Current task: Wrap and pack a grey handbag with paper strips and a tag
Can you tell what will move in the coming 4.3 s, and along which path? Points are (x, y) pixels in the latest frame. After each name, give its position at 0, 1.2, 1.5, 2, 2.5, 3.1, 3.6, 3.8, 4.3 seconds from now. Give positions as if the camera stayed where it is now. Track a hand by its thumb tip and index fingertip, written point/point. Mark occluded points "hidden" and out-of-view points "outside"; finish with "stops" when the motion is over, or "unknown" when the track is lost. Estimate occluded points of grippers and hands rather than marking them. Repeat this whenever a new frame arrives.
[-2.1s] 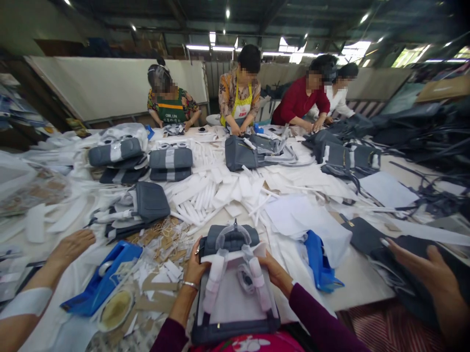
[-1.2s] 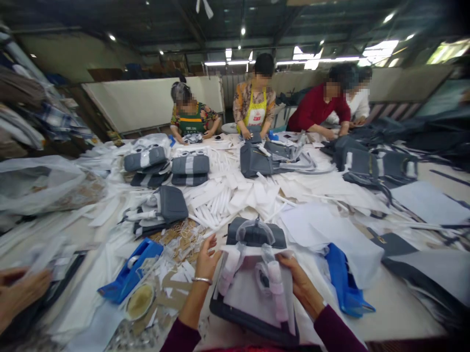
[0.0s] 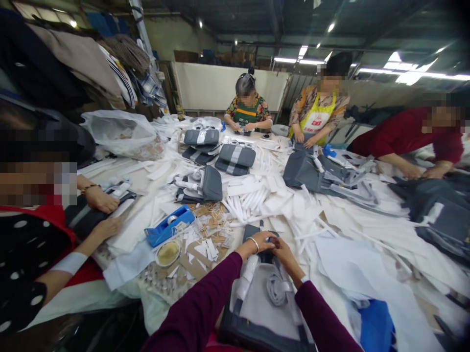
grey handbag: (266, 293) (265, 293) (265, 290) (264, 284) (260, 291) stops
brown paper tag with string: hidden hidden hidden (209, 206) (229, 201) (242, 225) (257, 242) (266, 242) (262, 238)
left hand: (272, 248)/(277, 239) (257, 244)/(256, 241) (219, 217)/(219, 214) (214, 207)/(211, 207) (226, 205)/(227, 199) (237, 225)/(238, 222) (259, 249)/(265, 233) (266, 254)/(271, 235) (257, 237)/(260, 219)
right hand: (269, 248)/(271, 244) (270, 248)/(270, 246) (272, 248)/(272, 242) (273, 243)/(273, 236) (244, 219)/(240, 205) (228, 231)/(228, 233) (240, 251)/(237, 252) (247, 253)/(244, 252) (264, 248)/(260, 247)

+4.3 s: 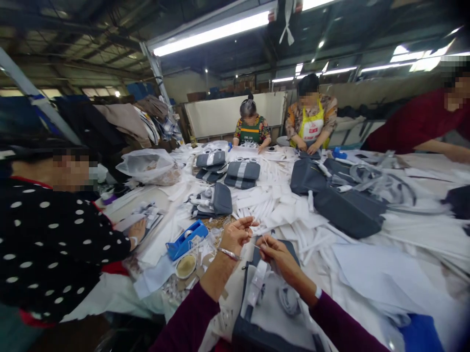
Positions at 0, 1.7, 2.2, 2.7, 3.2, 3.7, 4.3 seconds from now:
grey handbag: (275, 299) (273, 284) (285, 307) (285, 303) (285, 301) (287, 299) (281, 301)
brown paper tag with string: (258, 238) (293, 258) (306, 255) (300, 252) (301, 258) (300, 255) (314, 260)
left hand: (252, 235)/(255, 220) (297, 260)/(299, 261) (294, 256)/(290, 250) (294, 257)/(284, 249) (295, 259)/(292, 248) (295, 256)/(299, 258) (290, 258)/(291, 253)
right hand: (262, 247)/(260, 247) (294, 253)/(296, 258) (314, 259)/(304, 248) (306, 253)/(304, 253) (301, 260)/(299, 259) (303, 260)/(300, 257) (327, 261)/(322, 261)

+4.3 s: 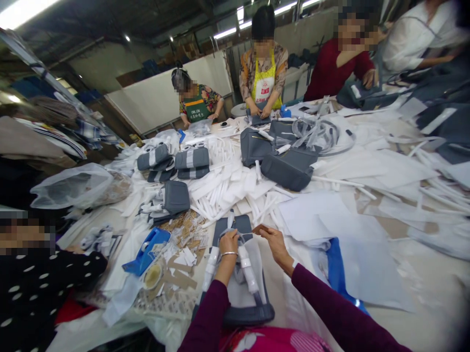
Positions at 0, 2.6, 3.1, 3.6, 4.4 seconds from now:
grey handbag: (238, 274) (227, 276) (230, 268) (230, 276) (233, 285)
left hand: (237, 236)/(239, 231) (220, 208)/(221, 209) (213, 250)/(207, 253) (213, 250)/(207, 256) (224, 265)/(211, 249)
right hand: (260, 231)/(258, 232) (266, 323)/(259, 325) (254, 297)/(257, 282) (256, 305)/(257, 298) (221, 252)/(218, 243)

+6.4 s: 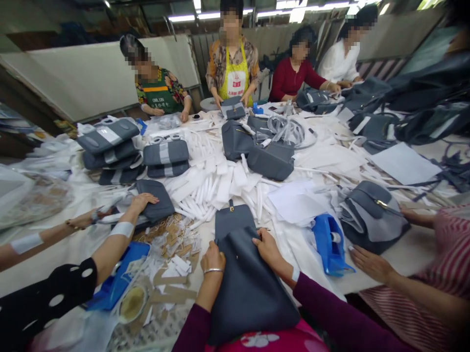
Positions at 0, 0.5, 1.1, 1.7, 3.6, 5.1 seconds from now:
grey handbag: (248, 279) (245, 273) (246, 272) (244, 268) stops
left hand: (217, 253)/(216, 247) (219, 255)/(215, 242) (235, 248)/(223, 244) (229, 248)/(229, 240) (248, 264)/(246, 242) (248, 264)/(246, 243)
right hand: (255, 240)/(258, 239) (265, 241)/(263, 235) (248, 248)/(251, 235) (243, 263)/(238, 245) outside (294, 209)/(292, 210)

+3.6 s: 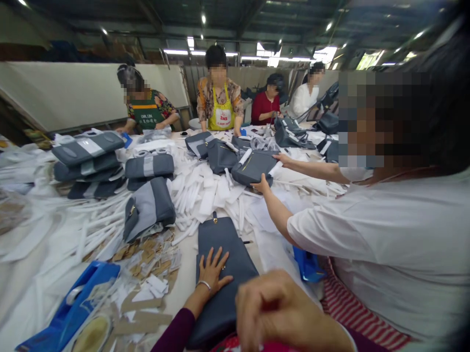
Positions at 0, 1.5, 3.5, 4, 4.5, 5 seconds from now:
translucent white paper sheet: (272, 213) (270, 211) (221, 263) (221, 258) stops
left hand: (229, 277)/(228, 254) (229, 277)/(227, 254) (206, 257)/(209, 257) (203, 258)/(193, 246) (209, 250)/(214, 234) (218, 253)/(216, 249)
right hand: (246, 345)/outside (270, 217)/(268, 218) (221, 264)/(214, 254) (214, 267)/(209, 253) (213, 269)/(209, 256) (226, 254)/(220, 244)

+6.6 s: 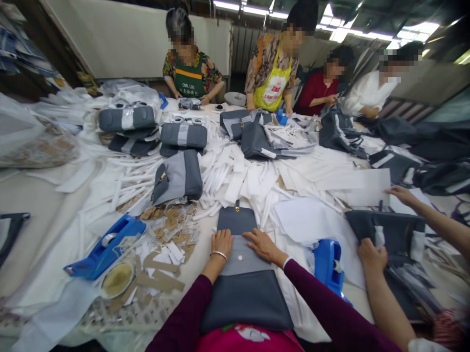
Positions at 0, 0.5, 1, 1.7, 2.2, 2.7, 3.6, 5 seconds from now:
grey handbag: (244, 274) (244, 274) (244, 274) (244, 274) (244, 264) (239, 245) (244, 296) (242, 297)
left hand: (232, 236)/(230, 237) (222, 233)/(226, 234) (246, 255)/(243, 239) (246, 258)/(242, 240) (245, 261)/(242, 242) unknown
right hand: (248, 243)/(243, 236) (242, 251)/(242, 237) (243, 252)/(243, 238) (243, 256)/(242, 239) (239, 211)/(234, 210) (236, 211)/(233, 209) (240, 239)/(237, 238) (243, 255)/(244, 258)

